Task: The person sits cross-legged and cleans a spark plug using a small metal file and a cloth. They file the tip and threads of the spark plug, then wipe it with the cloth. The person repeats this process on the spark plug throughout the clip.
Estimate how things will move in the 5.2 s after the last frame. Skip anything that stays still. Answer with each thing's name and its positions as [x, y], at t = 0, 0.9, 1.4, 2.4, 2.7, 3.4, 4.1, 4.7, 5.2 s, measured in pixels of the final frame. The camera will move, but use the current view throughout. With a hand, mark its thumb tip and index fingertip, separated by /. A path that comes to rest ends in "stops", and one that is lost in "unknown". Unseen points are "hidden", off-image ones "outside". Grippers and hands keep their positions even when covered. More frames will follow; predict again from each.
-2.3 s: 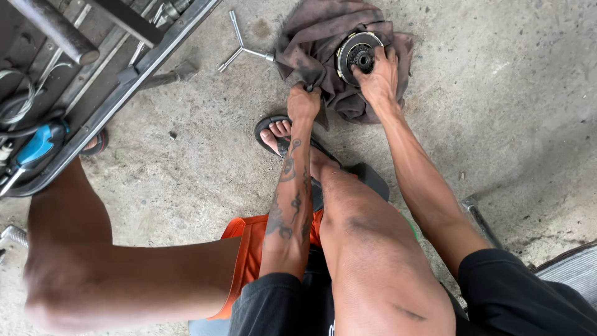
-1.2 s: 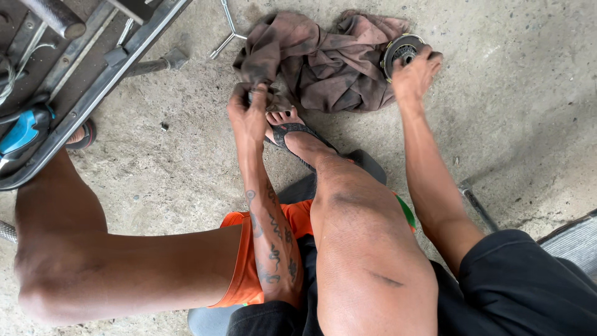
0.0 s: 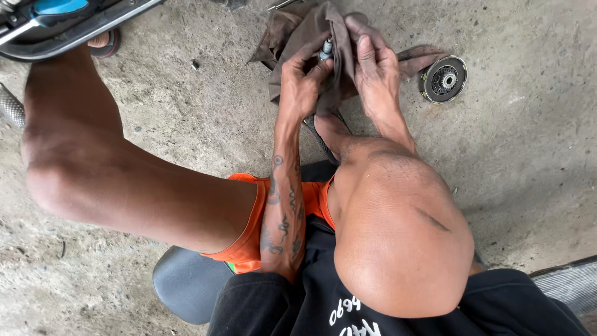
brown cloth rag: [326, 56] [304, 51] [296, 56] [287, 63] [294, 66] [287, 119] stops
spark plug: [326, 52] [322, 53] [315, 57] [311, 56] [317, 54] [224, 46] [118, 29] outside outside
left hand: [333, 63]/[329, 35] [316, 62]/[329, 37] [313, 69]/[319, 50] [318, 59]/[312, 51] [323, 58]/[319, 50] [227, 44]/[219, 28] [124, 24]/outside outside outside
right hand: [363, 39]/[350, 22] [336, 29]/[335, 46] [327, 39]/[334, 52] [328, 40]/[323, 39] [352, 36]/[350, 44] outside outside outside outside

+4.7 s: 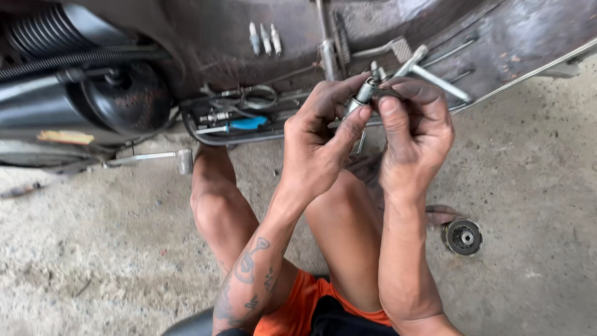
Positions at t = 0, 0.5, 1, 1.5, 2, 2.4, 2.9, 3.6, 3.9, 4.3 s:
spark plug: [360, 98] [366, 104] [357, 102] [347, 110] [337, 114] [339, 114] [340, 118] stops
small flat dark abrasive file: [386, 92] [394, 96] [383, 100] [376, 105] [371, 105] [371, 106] [372, 104] [372, 104] [369, 103] [376, 104]
left hand: [366, 110]/[364, 75] [372, 117]/[370, 87] [364, 114]/[358, 87] [357, 112]/[356, 88] [353, 110]/[354, 91] [352, 109]/[354, 91] [355, 112]/[359, 94] stops
right hand: [390, 99]/[398, 93] [392, 100]/[399, 93] [381, 104]/[387, 99] [375, 107]/[383, 108] [369, 106]/[376, 111] [370, 108]/[374, 112] [373, 106]/[378, 111] [373, 107]/[379, 110] [370, 107]/[374, 110] [378, 110]/[382, 108]

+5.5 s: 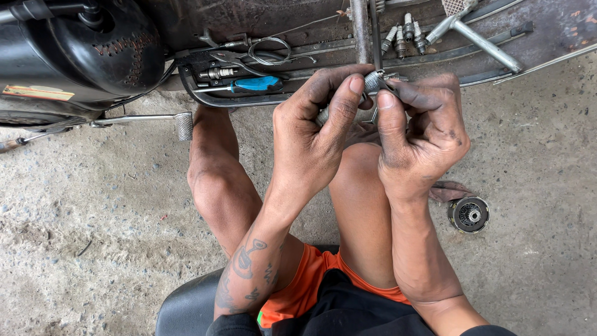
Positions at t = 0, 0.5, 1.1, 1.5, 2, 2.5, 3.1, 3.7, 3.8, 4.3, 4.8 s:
spark plug: [357, 93] [356, 93] [333, 96] [331, 96] [331, 134] [398, 252] [407, 84] [389, 70] [384, 73] [369, 79] [376, 82]
small flat dark abrasive file: [388, 87] [384, 88] [366, 79] [362, 76] [385, 123] [418, 189] [428, 66] [413, 61] [408, 62] [393, 68] [398, 67]
left hand: [356, 84]/[370, 70] [355, 85]/[366, 70] [347, 82]/[351, 71] [345, 79]/[351, 76] [346, 113]/[351, 106] [423, 261]/[414, 203] [418, 86]/[416, 66] [396, 73]/[399, 49] [392, 75]/[393, 53] [378, 80]/[377, 61] [384, 84]/[385, 68]
right hand: [390, 92]/[394, 93] [386, 91]/[391, 95] [367, 81]/[372, 86] [364, 80]/[366, 84] [359, 102]/[369, 111] [418, 195]/[430, 196] [427, 71]/[432, 76] [412, 65]/[415, 72] [409, 67]/[410, 73] [395, 72]/[394, 76] [399, 70]/[402, 77]

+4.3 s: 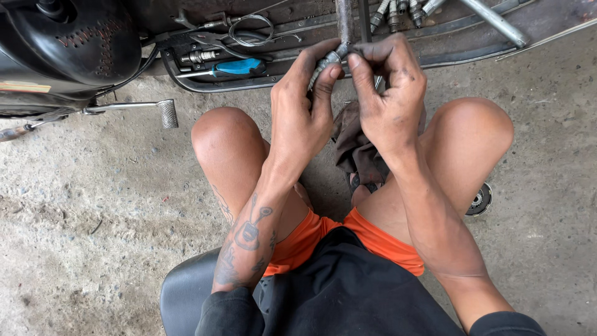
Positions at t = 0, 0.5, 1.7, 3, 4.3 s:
spark plug: [327, 64] [336, 67] [335, 66] [331, 71] [336, 75]
left hand: [335, 66]/[337, 44] [343, 70]/[347, 51] [347, 72]/[336, 51] [336, 75]/[334, 61] [337, 87]/[338, 71]
right hand: [356, 55]/[357, 59] [362, 53]/[366, 60] [368, 58]/[372, 48] [359, 61]/[364, 65] [356, 62]/[359, 68]

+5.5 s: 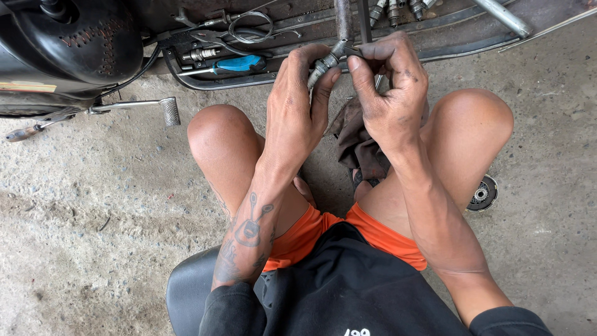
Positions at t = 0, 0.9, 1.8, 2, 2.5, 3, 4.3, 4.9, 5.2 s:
spark plug: [326, 63] [330, 63] [334, 60] [325, 63] [324, 66] [328, 70] [331, 70] [332, 70] [339, 64]
small flat dark abrasive file: [353, 51] [348, 52] [348, 53] [362, 44] [356, 52] [357, 50] [383, 37] [418, 35] [399, 54]
left hand: [333, 73]/[325, 53] [335, 71]/[327, 58] [326, 101]/[338, 66] [333, 71]/[327, 53] [330, 71]/[323, 52] [345, 75]/[331, 55] [344, 78]/[330, 57] [333, 74]/[339, 50] [341, 75]/[334, 61]
right hand: [357, 56]/[360, 61] [350, 55]/[353, 58] [353, 55]/[354, 60] [363, 50]/[371, 54] [359, 56]/[363, 60] [360, 53]/[362, 59] [381, 44]/[392, 44] [404, 37]/[415, 39] [389, 61]/[410, 57]

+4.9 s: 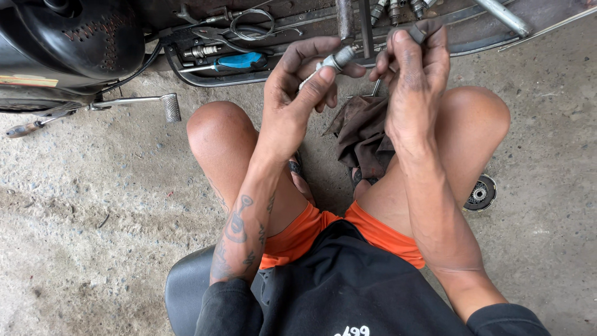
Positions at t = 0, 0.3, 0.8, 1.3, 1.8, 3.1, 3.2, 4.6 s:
spark plug: [330, 66] [337, 62] [390, 37] [365, 44] [305, 22] [357, 28] [356, 28] [349, 26]
small flat dark abrasive file: [415, 34] [397, 52] [415, 50] [386, 57] [330, 27] [380, 24] [380, 23] [373, 29]
left hand: [331, 70]/[337, 47] [339, 72]/[332, 58] [401, 41]/[389, 26] [374, 50]/[371, 26] [315, 24]/outside [361, 36]/[365, 16] [361, 39]/[364, 13] [352, 35]/[351, 14]
right hand: [401, 35]/[412, 37] [386, 59]/[407, 56] [424, 50]/[430, 26] [392, 59]/[397, 54] [330, 30]/[334, 31] [374, 25]/[381, 22] [377, 24]/[382, 22] [369, 25]/[372, 26]

